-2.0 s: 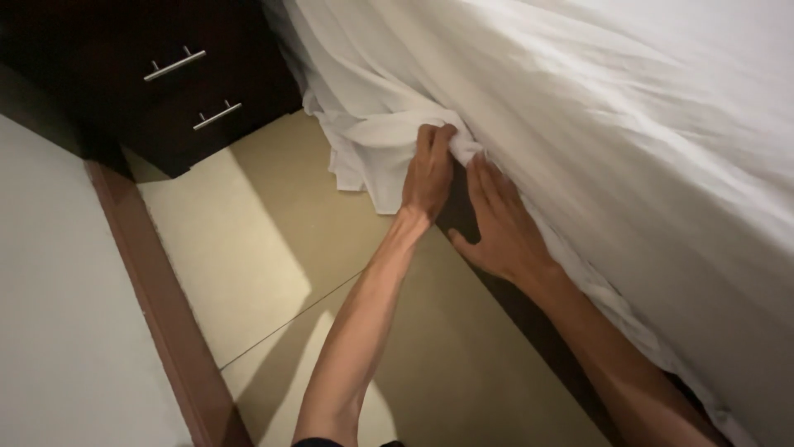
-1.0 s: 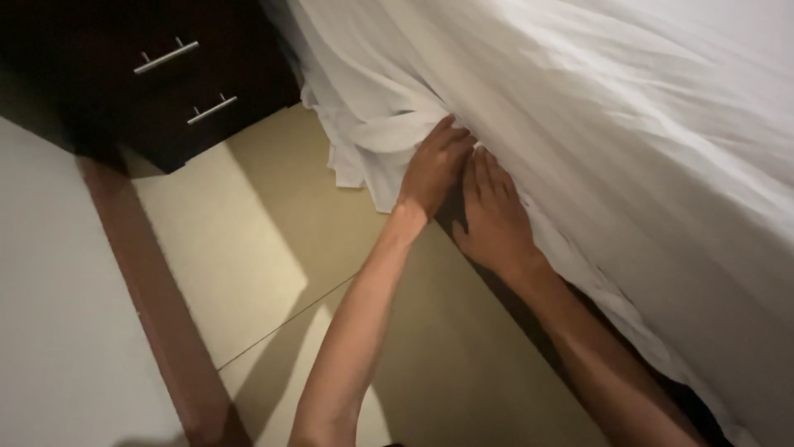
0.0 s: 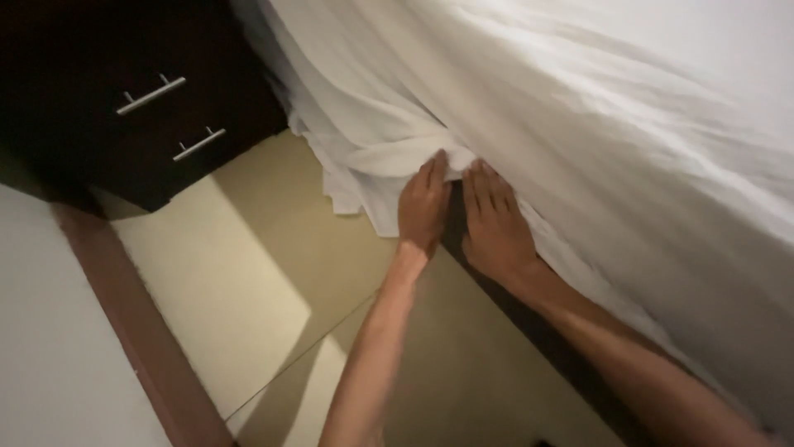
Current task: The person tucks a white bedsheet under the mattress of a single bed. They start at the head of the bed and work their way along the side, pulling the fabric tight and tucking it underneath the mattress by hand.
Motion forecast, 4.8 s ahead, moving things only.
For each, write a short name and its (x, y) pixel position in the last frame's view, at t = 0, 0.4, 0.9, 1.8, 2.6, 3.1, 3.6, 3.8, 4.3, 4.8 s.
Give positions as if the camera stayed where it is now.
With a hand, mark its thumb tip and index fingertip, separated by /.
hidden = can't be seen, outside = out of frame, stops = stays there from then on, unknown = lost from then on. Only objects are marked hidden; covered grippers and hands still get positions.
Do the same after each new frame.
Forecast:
white bedsheet: (577, 137) (573, 124) (564, 125) (581, 130) (615, 114) (580, 121) (556, 109) (561, 113) (565, 112) (583, 111)
left hand: (446, 182)/(442, 151) (447, 165)/(445, 158) (460, 174)/(460, 148) (451, 202)/(454, 146) (452, 207)/(451, 162) (439, 186)/(422, 148) (409, 146)/(415, 127) (417, 153)/(426, 136) (427, 179)/(432, 135) (441, 189)/(450, 141)
right hand: (470, 231)/(471, 171) (461, 217)/(472, 169) (454, 226)/(464, 161) (449, 221)/(459, 159) (448, 233)/(468, 166) (453, 221)/(463, 155) (445, 230)/(445, 164) (443, 221)/(447, 160) (443, 211)/(437, 147) (433, 217)/(454, 142)

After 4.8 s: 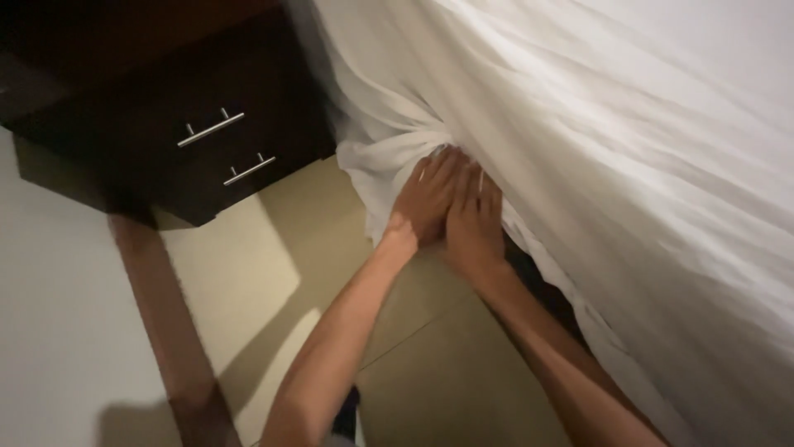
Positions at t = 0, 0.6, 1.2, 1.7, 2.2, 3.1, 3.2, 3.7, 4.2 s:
white bedsheet: (602, 143) (577, 156) (580, 162) (577, 153) (578, 153) (553, 152) (552, 154) (545, 157) (550, 151)
left hand: (450, 208)/(463, 161) (413, 178)/(410, 147) (423, 184)/(425, 141) (443, 171)/(434, 146) (428, 195)/(445, 153) (427, 206)/(397, 160) (419, 204)/(395, 166) (403, 170)/(396, 147) (421, 205)/(422, 150)
right hand: (440, 235)/(467, 164) (445, 230)/(438, 170) (450, 227)/(455, 173) (452, 223)/(456, 175) (445, 213)/(452, 164) (440, 229)/(435, 167) (441, 229)/(433, 167) (435, 231)/(440, 164) (438, 220)/(432, 166)

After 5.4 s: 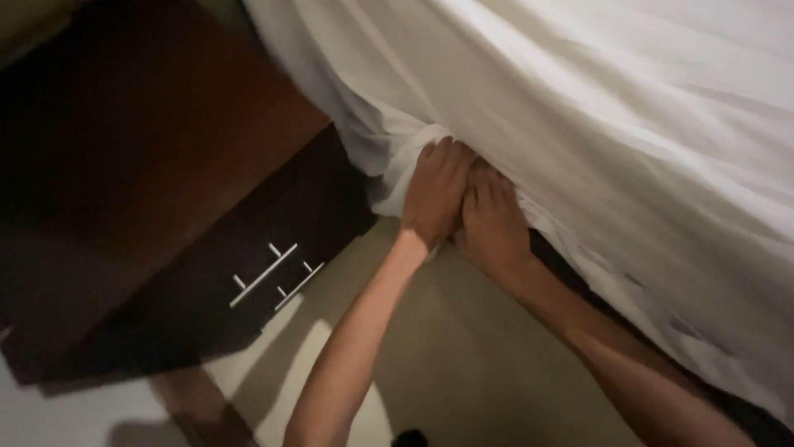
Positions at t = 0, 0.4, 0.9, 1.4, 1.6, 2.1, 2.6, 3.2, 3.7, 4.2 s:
white bedsheet: (583, 130) (578, 137) (579, 140) (566, 130) (567, 130) (575, 120) (568, 121) (578, 100) (588, 99) (599, 72)
left hand: (466, 182)/(474, 154) (450, 189)/(461, 155) (425, 176)/(430, 155) (448, 182)/(451, 150) (449, 180)/(451, 147) (421, 170)/(425, 161) (435, 172)/(431, 136) (435, 186)/(424, 133) (446, 163)/(443, 133) (446, 178)/(446, 130)
right hand: (458, 224)/(472, 171) (463, 223)/(470, 165) (466, 231)/(459, 172) (451, 230)/(456, 170) (452, 228)/(458, 168) (461, 230)/(452, 171) (452, 212)/(443, 150) (441, 217)/(442, 146) (442, 210)/(444, 135) (448, 210)/(451, 135)

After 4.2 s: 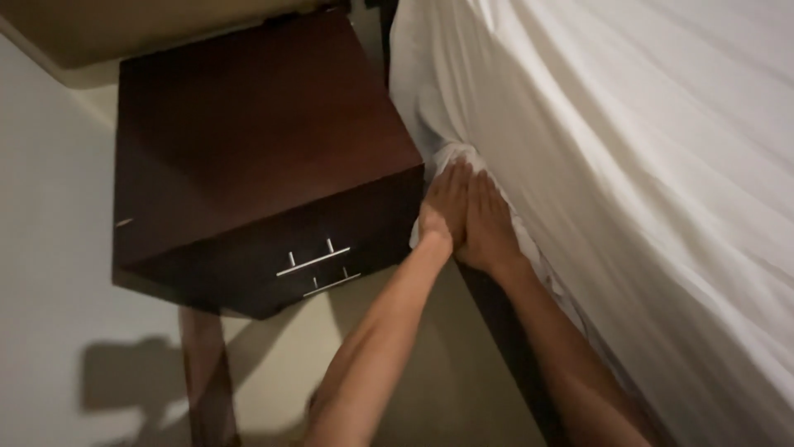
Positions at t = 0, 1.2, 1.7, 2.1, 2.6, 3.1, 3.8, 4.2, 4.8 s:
white bedsheet: (623, 159) (656, 151) (640, 151) (656, 163) (654, 152) (651, 164) (637, 158) stops
left hand: (460, 212)/(472, 170) (447, 193)/(470, 186) (455, 201)/(491, 181) (471, 208)/(478, 191) (471, 180)/(477, 161) (454, 213)/(462, 208) (460, 225)/(460, 220) (456, 227)/(461, 225) (461, 219)/(481, 187)
right hand: (452, 241)/(474, 175) (485, 235)/(479, 191) (487, 230)/(482, 206) (493, 216)/(488, 192) (485, 230)/(486, 195) (486, 236)/(489, 187) (491, 204)/(488, 190) (478, 218)/(480, 186) (469, 227)/(480, 185)

